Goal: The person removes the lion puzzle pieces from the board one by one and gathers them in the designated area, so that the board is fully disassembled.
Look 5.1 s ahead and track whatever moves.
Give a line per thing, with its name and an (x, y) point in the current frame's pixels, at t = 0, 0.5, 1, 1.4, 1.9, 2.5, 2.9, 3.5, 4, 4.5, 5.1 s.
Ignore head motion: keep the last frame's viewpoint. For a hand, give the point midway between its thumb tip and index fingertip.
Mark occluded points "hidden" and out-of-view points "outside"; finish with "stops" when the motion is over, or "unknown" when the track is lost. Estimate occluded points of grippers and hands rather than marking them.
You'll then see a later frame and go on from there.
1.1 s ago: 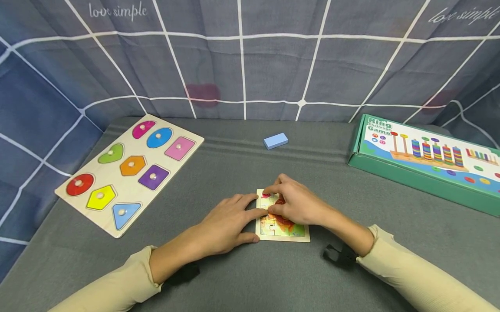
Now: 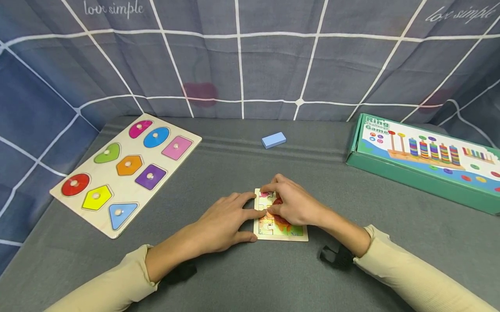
puzzle piece with red bird: (266, 196) (266, 196) (268, 197) (273, 196) (282, 195) (302, 197) (319, 197) (322, 199) (322, 199) (323, 195) (323, 195)
right hand: (263, 201) (264, 197) (267, 197) (273, 196) (282, 195) (302, 197) (319, 198) (322, 199) (323, 199) (317, 193) (274, 195)

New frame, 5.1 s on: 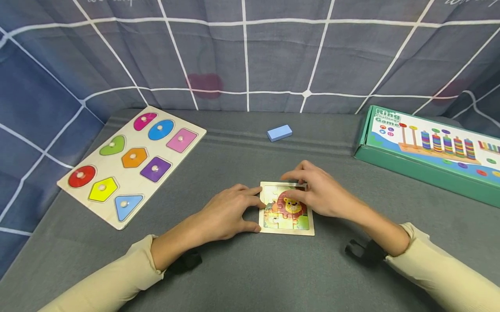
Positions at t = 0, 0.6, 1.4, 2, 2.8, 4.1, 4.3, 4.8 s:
puzzle piece with mane top and pale sky: (284, 192) (284, 193) (284, 193) (287, 192) (297, 193) (346, 193) (349, 193) (350, 194)
right hand: (280, 190) (275, 199) (278, 197) (281, 189) (291, 192) (347, 194) (351, 194) (351, 196)

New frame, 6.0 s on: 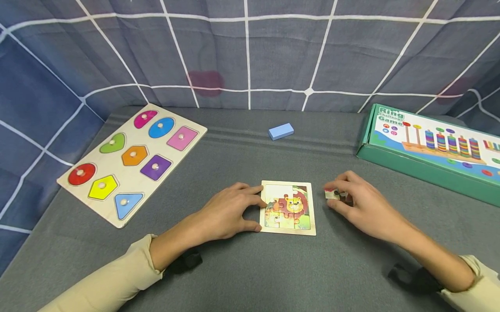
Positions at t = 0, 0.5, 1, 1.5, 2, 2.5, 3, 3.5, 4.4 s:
puzzle piece with mane and dark leafy corner: (301, 192) (301, 192) (300, 195) (300, 195) (300, 195) (300, 194) (300, 194) (300, 194) (310, 195)
right hand: (325, 197) (299, 199) (294, 204) (294, 205) (295, 204) (295, 203) (297, 202) (295, 197) (306, 197)

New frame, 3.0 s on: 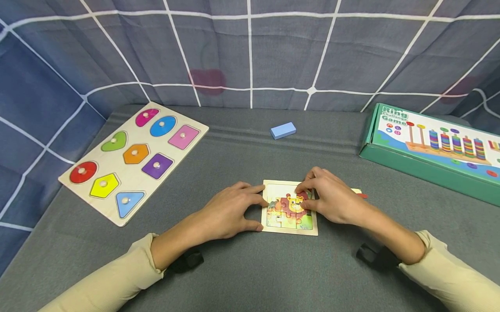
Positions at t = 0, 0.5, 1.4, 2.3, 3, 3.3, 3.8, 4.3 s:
puzzle piece with mane and dark leafy corner: (302, 194) (302, 193) (313, 195) (342, 199) (378, 197) stops
right hand: (299, 201) (298, 196) (308, 197) (339, 200) (375, 197) (377, 199) (376, 198) (347, 200)

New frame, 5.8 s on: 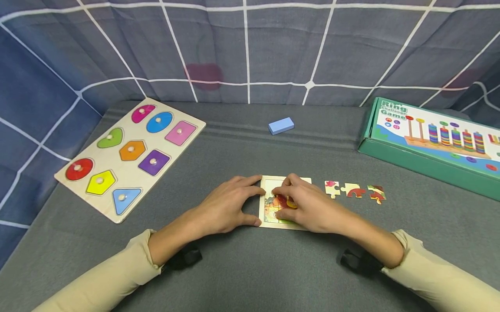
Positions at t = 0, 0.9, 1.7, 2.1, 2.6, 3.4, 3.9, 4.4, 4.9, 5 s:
puzzle piece with greenery and orange patch: (272, 202) (272, 201) (272, 201) (277, 200) (292, 201) (321, 205) (333, 209) stops
right hand: (274, 206) (275, 205) (273, 204) (277, 203) (292, 203) (320, 207) (334, 210) stops

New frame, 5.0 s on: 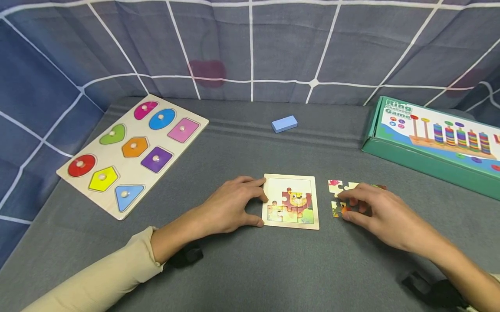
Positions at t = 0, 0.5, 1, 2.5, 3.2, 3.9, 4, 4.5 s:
puzzle piece with lion's cheek and mane: (290, 200) (290, 200) (290, 200) (290, 199) (290, 200) (299, 204) (302, 205) (318, 210)
right hand: (338, 210) (315, 209) (287, 204) (286, 205) (286, 201) (295, 206) (298, 208) (316, 212)

